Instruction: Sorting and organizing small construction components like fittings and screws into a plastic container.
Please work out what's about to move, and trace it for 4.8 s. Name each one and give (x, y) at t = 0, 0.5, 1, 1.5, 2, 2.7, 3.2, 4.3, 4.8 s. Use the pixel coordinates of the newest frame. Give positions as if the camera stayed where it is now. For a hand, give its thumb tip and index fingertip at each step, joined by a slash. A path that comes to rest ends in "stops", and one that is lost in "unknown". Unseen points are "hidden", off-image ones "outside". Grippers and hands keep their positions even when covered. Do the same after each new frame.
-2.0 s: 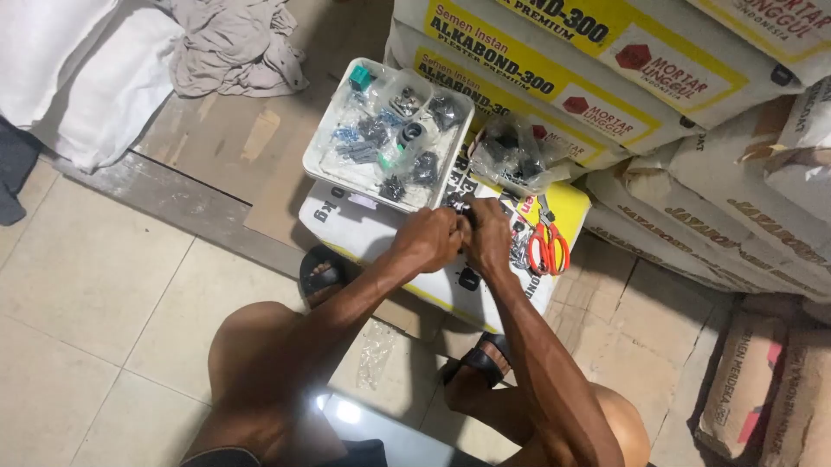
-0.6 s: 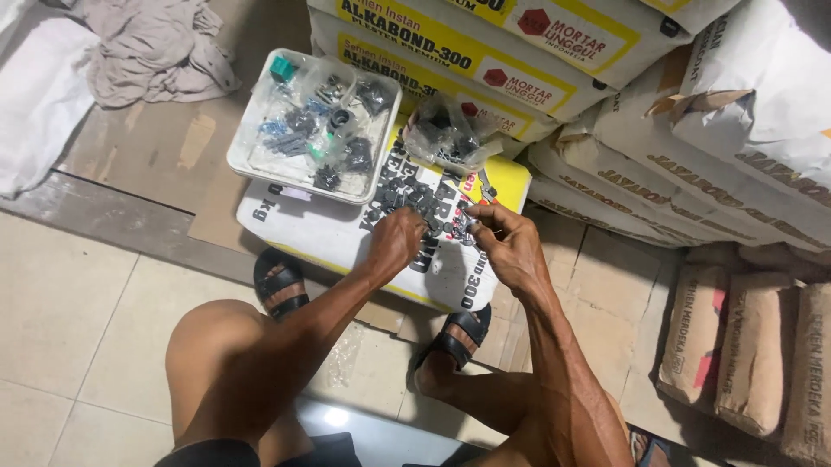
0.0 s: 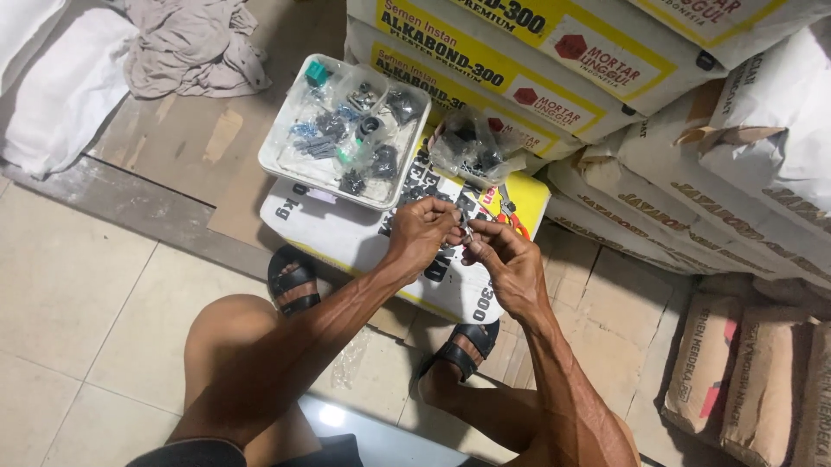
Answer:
small dark plastic clip: (461, 223) (460, 221) (465, 219) (429, 216) hidden hidden hidden hidden hidden
small dark plastic clip: hidden hidden hidden hidden hidden (436, 232) (447, 239) (467, 222) (459, 213)
small silver nail: hidden hidden hidden hidden hidden (482, 237) (486, 239) (473, 229) (462, 218)
left hand: (456, 215)/(456, 211) (454, 215)/(457, 211) (456, 218)/(468, 215) (431, 259)/(427, 255) (430, 251)/(431, 250) (430, 253)/(432, 251) (441, 236)/(446, 236) (460, 224)/(466, 222) (441, 209)/(454, 208)
right hand: (473, 244)/(471, 224) (469, 242)/(467, 224) (467, 221)/(468, 207) (428, 220)/(432, 214) (474, 252)/(472, 241) (482, 241)/(476, 237) (489, 249)/(490, 226) (479, 242)/(473, 226) (466, 222)/(464, 203)

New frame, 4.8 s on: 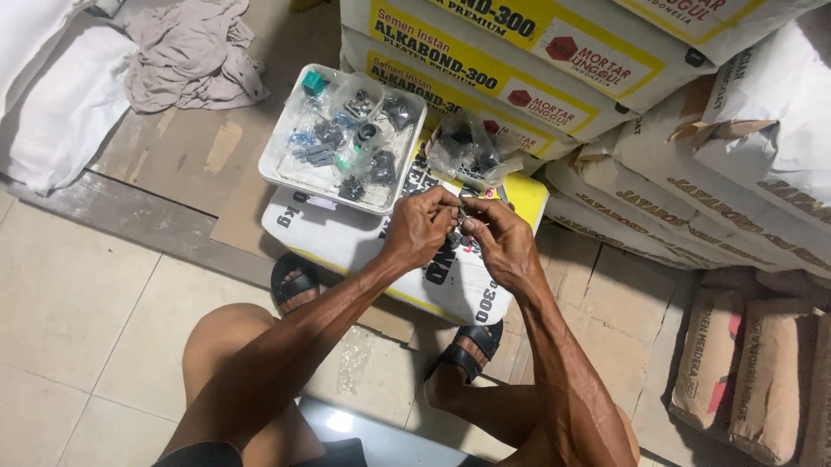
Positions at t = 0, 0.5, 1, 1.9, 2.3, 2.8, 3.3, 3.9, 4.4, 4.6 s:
small dark plastic clip: (461, 211) (441, 204) hidden hidden hidden hidden hidden hidden hidden hidden
small dark plastic clip: hidden hidden hidden (449, 235) (461, 208) (464, 217) (468, 220) (473, 215) (440, 205) (427, 199)
small silver nail: hidden hidden hidden (484, 235) (479, 236) (475, 230) (473, 228) (477, 220) hidden hidden
left hand: (443, 208)/(456, 206) (432, 205)/(434, 205) (434, 233)/(434, 234) (448, 238)/(453, 239) (457, 220)/(456, 201) (461, 211)/(460, 203) (461, 214)/(464, 211) (458, 217)/(470, 214) (428, 205)/(430, 207) (426, 213)/(419, 214)
right hand: (468, 220)/(466, 201) (440, 217)/(440, 216) (491, 245)/(493, 242) (487, 245)/(484, 230) (480, 248)/(481, 229) (475, 243)/(475, 222) (472, 242)/(471, 224) (476, 222)/(487, 188) (441, 218)/(442, 206) (424, 216)/(424, 214)

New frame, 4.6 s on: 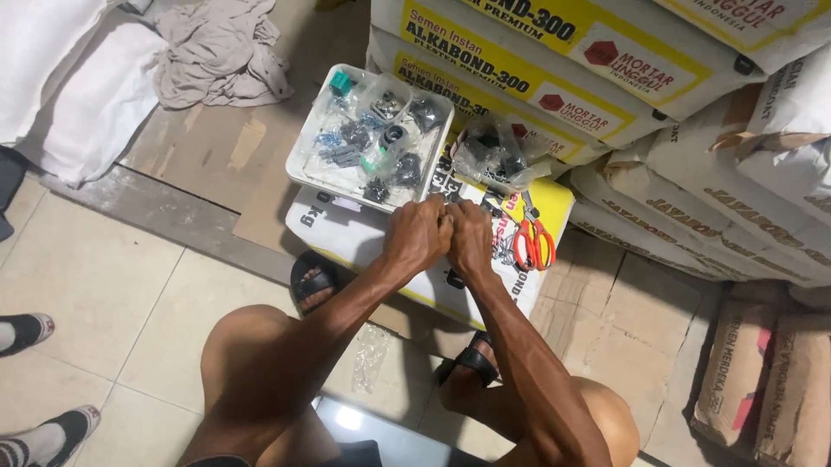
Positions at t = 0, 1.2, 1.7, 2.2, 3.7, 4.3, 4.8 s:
small dark plastic clip: hidden hidden (468, 236) (486, 235) (498, 196) (503, 205) (508, 211)
small silver nail: hidden hidden hidden (507, 239) (504, 214) stops
left hand: (450, 219)/(442, 220) (475, 252)/(474, 252) (468, 239)/(468, 244) (479, 228)/(483, 229) (493, 202)/(494, 198) (497, 205)/(504, 203) (501, 212)/(510, 212)
right hand: (446, 221)/(446, 219) (493, 255)/(500, 251) (497, 255)/(501, 250) (512, 233)/(509, 242) (506, 230)/(507, 209) (519, 228)/(512, 212) (513, 222)/(512, 210)

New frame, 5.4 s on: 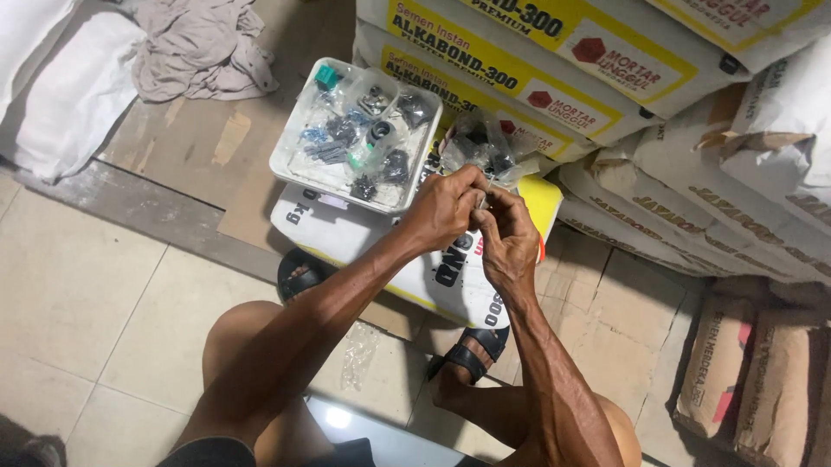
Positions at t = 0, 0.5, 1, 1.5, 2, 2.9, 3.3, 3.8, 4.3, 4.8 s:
small dark plastic clip: (482, 197) (458, 191) (457, 204) hidden hidden hidden hidden hidden hidden hidden
small silver nail: (482, 201) (462, 192) hidden hidden hidden hidden hidden hidden hidden hidden
small dark plastic clip: hidden hidden hidden hidden hidden (495, 201) (506, 203) (503, 225) (498, 198) (484, 203)
small silver nail: hidden hidden hidden hidden hidden (504, 213) (510, 216) (506, 228) (500, 203) (485, 208)
left hand: (473, 195)/(484, 198) (454, 200)/(460, 199) (446, 210)/(441, 208) (455, 244)/(455, 238) (465, 243)/(459, 238) (489, 198)/(490, 199) (500, 208)/(501, 200) (495, 225)/(498, 234) (484, 197)/(494, 195) (468, 215)/(477, 213)
right hand: (481, 208)/(489, 188) (464, 195)/(464, 204) (465, 203)/(469, 206) (503, 214)/(503, 211) (489, 227)/(492, 218) (519, 225)/(509, 217) (521, 225)/(514, 220) (513, 228)/(504, 221) (506, 221)/(514, 186) (482, 215)/(492, 208)

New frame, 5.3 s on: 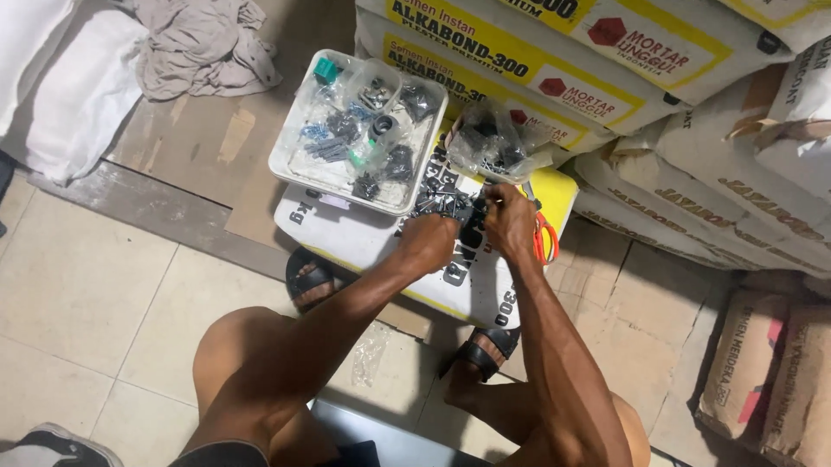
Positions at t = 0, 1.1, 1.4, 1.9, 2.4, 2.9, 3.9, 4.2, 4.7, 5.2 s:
small dark plastic clip: hidden (462, 225) (455, 227) (475, 219) (479, 227) (489, 219) (489, 218) (489, 221) (497, 213) (465, 204)
left hand: (445, 245)/(447, 248) (465, 232)/(468, 236) (454, 230)/(460, 233) (470, 223)/(473, 214) (473, 224)/(474, 217) (477, 222)/(480, 213) (482, 214)/(479, 207) (484, 218)/(484, 214) (479, 212)/(499, 211) (453, 201)/(463, 200)
right hand: (485, 204)/(482, 197) (491, 238)/(493, 231) (492, 246)/(483, 234) (496, 250)/(489, 236) (492, 247)/(489, 229) (503, 242)/(500, 227) (503, 238)/(499, 223) (496, 238)/(493, 224) (499, 216)/(502, 210) (467, 216)/(464, 205)

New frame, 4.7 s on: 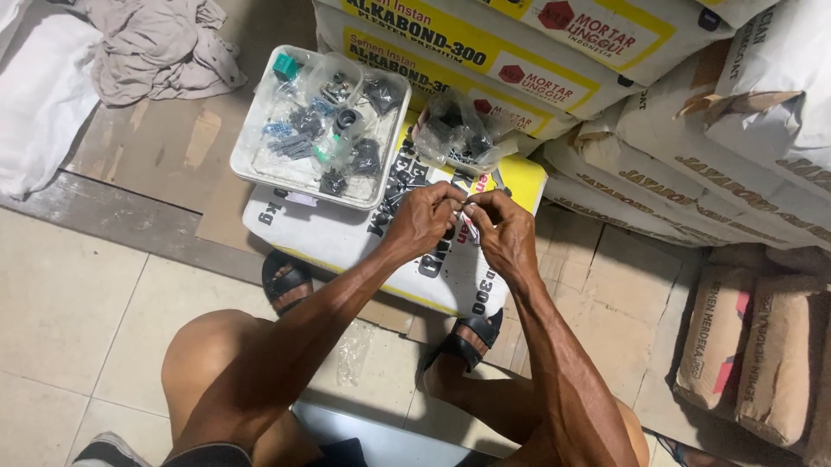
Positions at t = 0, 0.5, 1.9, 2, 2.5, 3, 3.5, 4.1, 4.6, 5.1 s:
small dark plastic clip: (464, 204) (434, 197) hidden hidden hidden hidden hidden hidden hidden hidden
small dark plastic clip: hidden hidden (450, 218) (449, 216) (455, 219) (459, 226) (452, 213) (421, 193) hidden hidden
small silver nail: hidden hidden (469, 242) (465, 236) (459, 229) (460, 231) (455, 216) hidden hidden hidden
left hand: (446, 204)/(465, 202) (421, 194)/(430, 194) (447, 220)/(449, 214) (445, 220)/(448, 211) (450, 219)/(454, 212) (450, 225)/(456, 225) (440, 212)/(452, 210) (410, 185)/(419, 184) (434, 234)/(442, 234) (437, 230)/(438, 236)
right hand: (465, 207)/(468, 200) (437, 209)/(434, 199) (472, 247)/(466, 234) (469, 251)/(467, 224) (465, 243)/(460, 223) (465, 238)/(462, 226) (451, 217)/(450, 208) (424, 205)/(422, 202) (473, 234)/(480, 233) (471, 238)/(475, 237)

